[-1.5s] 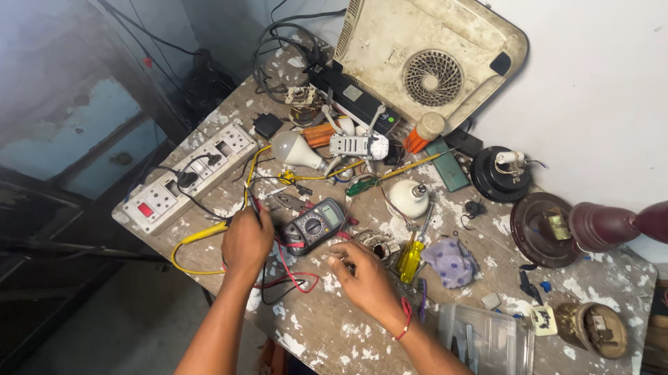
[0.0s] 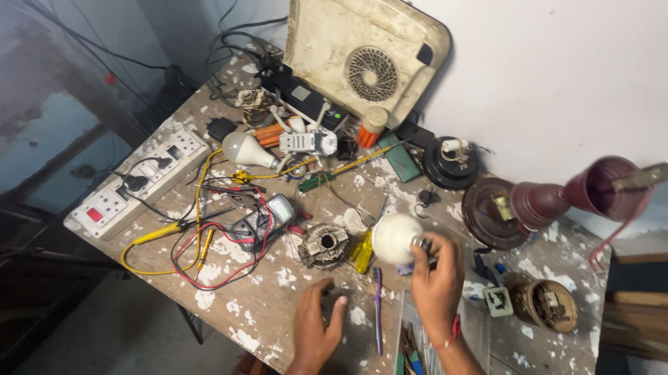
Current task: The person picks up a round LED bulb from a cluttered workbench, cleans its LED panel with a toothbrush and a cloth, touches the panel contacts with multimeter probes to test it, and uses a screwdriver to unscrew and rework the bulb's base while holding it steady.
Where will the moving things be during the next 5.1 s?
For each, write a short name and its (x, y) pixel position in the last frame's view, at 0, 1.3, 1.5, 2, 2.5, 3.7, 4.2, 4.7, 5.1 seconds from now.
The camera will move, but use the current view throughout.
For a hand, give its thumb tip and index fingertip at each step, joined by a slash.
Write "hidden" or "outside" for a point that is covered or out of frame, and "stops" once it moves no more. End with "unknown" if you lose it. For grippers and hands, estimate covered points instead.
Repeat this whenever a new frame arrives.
round white LED bulb with exposed panel: (399, 240) (387, 295) (380, 290) (368, 292) (387, 283) (382, 291) (373, 285) (364, 285) (354, 306)
left hand: (341, 299)/(328, 281) (404, 329)/(350, 270) (385, 325)/(359, 255) (341, 297)/(360, 255) (358, 313)/(359, 258) (367, 297)/(365, 252) (355, 286)/(360, 252) (346, 285)/(353, 261) (338, 299)/(339, 280)
right hand: (415, 249)/(425, 240) (433, 290)/(410, 271) (421, 301)/(411, 258) (382, 296)/(391, 255) (383, 323)/(416, 292) (398, 299)/(418, 265) (384, 293)/(404, 255) (369, 309)/(396, 258) (343, 343)/(375, 286)

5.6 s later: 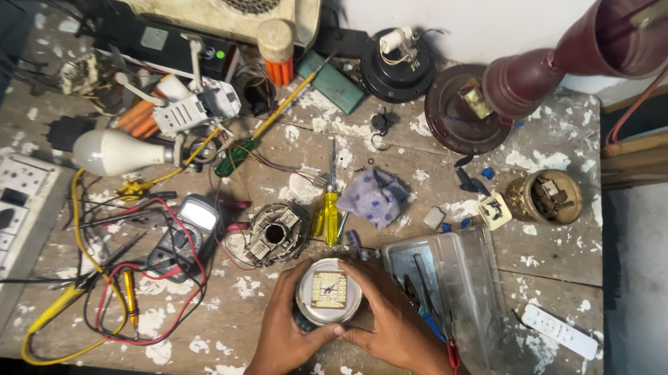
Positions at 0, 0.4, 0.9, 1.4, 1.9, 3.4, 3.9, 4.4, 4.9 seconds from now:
round white LED bulb with exposed panel: (329, 293) (324, 297) (313, 286) (307, 284) (301, 267) (334, 267) (337, 256) (328, 267) (328, 257)
purple dotted cloth: (374, 197) (374, 197) (374, 197) (374, 197) (374, 197) (374, 197) (374, 197) (374, 197) (387, 157)
left hand: (344, 330)/(307, 261) (340, 338)/(302, 265) (316, 324)/(296, 255) (296, 283)/(289, 253) (296, 300)/(288, 234) (330, 285)/(320, 238) (299, 285)/(283, 243) (303, 279)/(292, 236) (305, 260)/(306, 227)
right hand: (340, 334)/(344, 263) (355, 323)/(352, 262) (361, 260)/(354, 235) (348, 255)/(340, 231) (336, 242)/(318, 211) (350, 276)/(353, 232) (347, 265)/(360, 221) (346, 269)/(351, 226) (397, 163)/(420, 137)

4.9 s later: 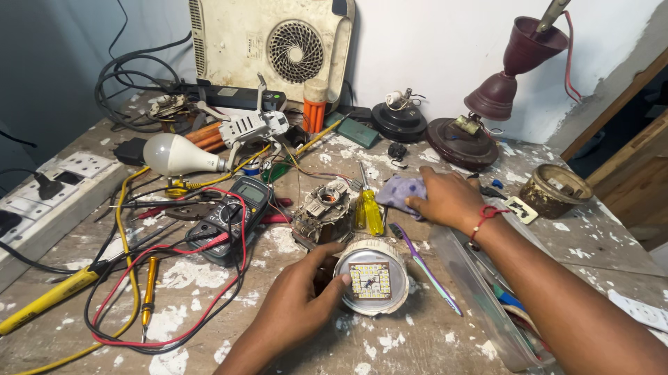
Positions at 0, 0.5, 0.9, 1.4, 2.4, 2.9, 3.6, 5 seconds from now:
round white LED bulb with exposed panel: (371, 277) (375, 283) (373, 282) (346, 272) (340, 279) (339, 277) (336, 279) (326, 283)
purple toothbrush: (425, 268) (425, 268) (425, 268) (425, 268) (501, 261) (502, 237) (375, 284) (372, 256)
purple dotted cloth: (404, 194) (408, 205) (389, 245) (429, 222) (399, 263) stops
left hand: (346, 278)/(341, 248) (352, 273)/(344, 256) (349, 270)/(346, 250) (325, 251)/(328, 244) (317, 252)/(318, 245) (315, 249)/(321, 240) (302, 253)/(323, 243) (285, 255)/(308, 247)
right hand: (413, 204)/(426, 181) (431, 224)/(442, 209) (422, 259)/(407, 228) (430, 255)/(436, 221) (508, 247)/(529, 237) (564, 209)/(562, 216) (414, 273)/(412, 269) (389, 251)/(408, 249)

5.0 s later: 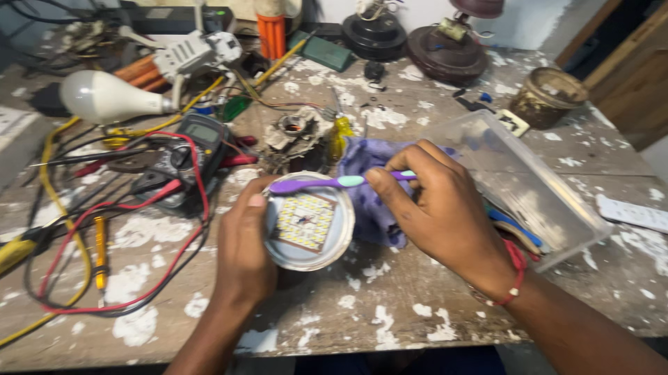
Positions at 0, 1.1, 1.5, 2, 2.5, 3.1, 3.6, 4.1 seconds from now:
round white LED bulb with exposed panel: (307, 222) (321, 214) (323, 222) (320, 212) (307, 205) (307, 207) (310, 210) (312, 214)
purple toothbrush: (344, 181) (367, 175) (357, 188) (346, 187) (372, 217) (375, 199) (390, 179) (360, 187)
left hand: (256, 197)/(284, 187) (348, 268)/(279, 159) (349, 288)/(291, 176) (348, 273)/(285, 170) (343, 262)/(272, 169) (340, 258)/(266, 174) (341, 259)/(272, 174) (344, 263)/(277, 176)
right hand: (371, 180)/(392, 176) (390, 175)/(404, 175) (377, 183)/(394, 176) (366, 184)/(388, 178) (391, 212)/(410, 201) (396, 193)/(409, 193) (411, 178)/(422, 180) (384, 186)/(397, 185)

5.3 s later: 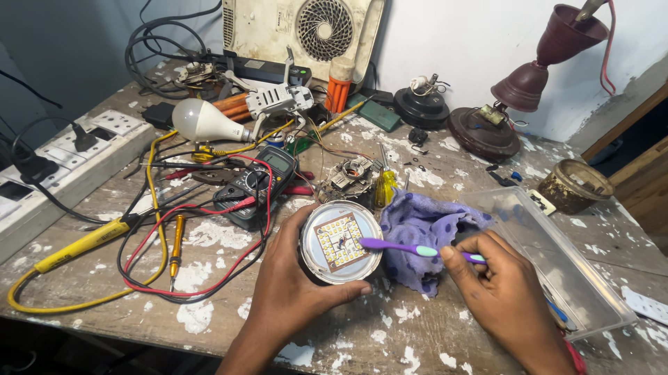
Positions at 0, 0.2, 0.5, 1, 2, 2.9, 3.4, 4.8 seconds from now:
round white LED bulb with exposed panel: (340, 243) (340, 243) (346, 249) (347, 255) (354, 258) (352, 255) (355, 260) (348, 255)
purple toothbrush: (422, 250) (416, 259) (420, 235) (387, 237) (393, 240) (439, 263) (438, 221) (440, 266)
left hand: (364, 291)/(311, 207) (364, 292)/(310, 208) (367, 301)/(317, 210) (369, 309)/(322, 213) (373, 311)/(333, 214) (370, 305)/(324, 213) (371, 310)/(331, 216) (367, 306)/(322, 212)
right hand: (444, 257)/(457, 260) (438, 260)/(447, 259) (440, 239)/(454, 238) (408, 237)/(424, 237) (417, 246)/(434, 250) (461, 261)/(488, 264) (462, 221)/(497, 210) (464, 270)/(483, 272)

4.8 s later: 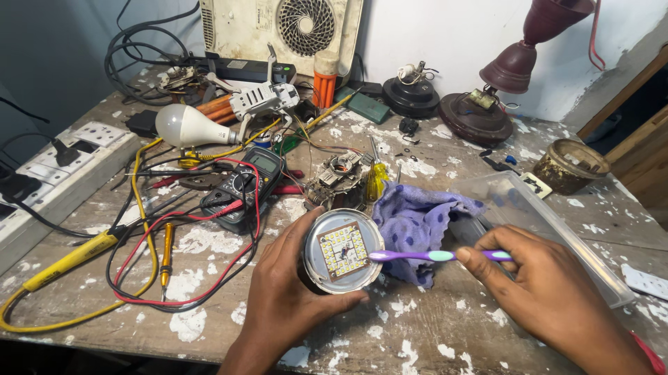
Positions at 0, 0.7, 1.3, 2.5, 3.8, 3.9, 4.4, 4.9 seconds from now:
round white LED bulb with exposed panel: (342, 251) (329, 243) (319, 238) (347, 252) (348, 268) (346, 273) (320, 281) (321, 278)
purple toothbrush: (437, 255) (358, 267) (412, 235) (444, 198) hidden hidden (419, 213) hidden
purple dotted cloth: (420, 227) (420, 227) (420, 227) (420, 227) (371, 257) (367, 254) (356, 269) (364, 268)
left hand: (365, 301)/(314, 209) (353, 289)/(297, 210) (345, 282)/(288, 205) (367, 300)/(320, 209) (377, 320)/(331, 219) (373, 325)/(333, 223) (353, 333)/(310, 229) (348, 334)/(308, 235)
right hand: (462, 258)/(481, 258) (385, 268)/(404, 262) (425, 229)/(446, 233) (456, 206)/(464, 203) (366, 243)/(365, 224) (363, 261)/(340, 241) (323, 239)/(335, 213) (342, 239)/(338, 227)

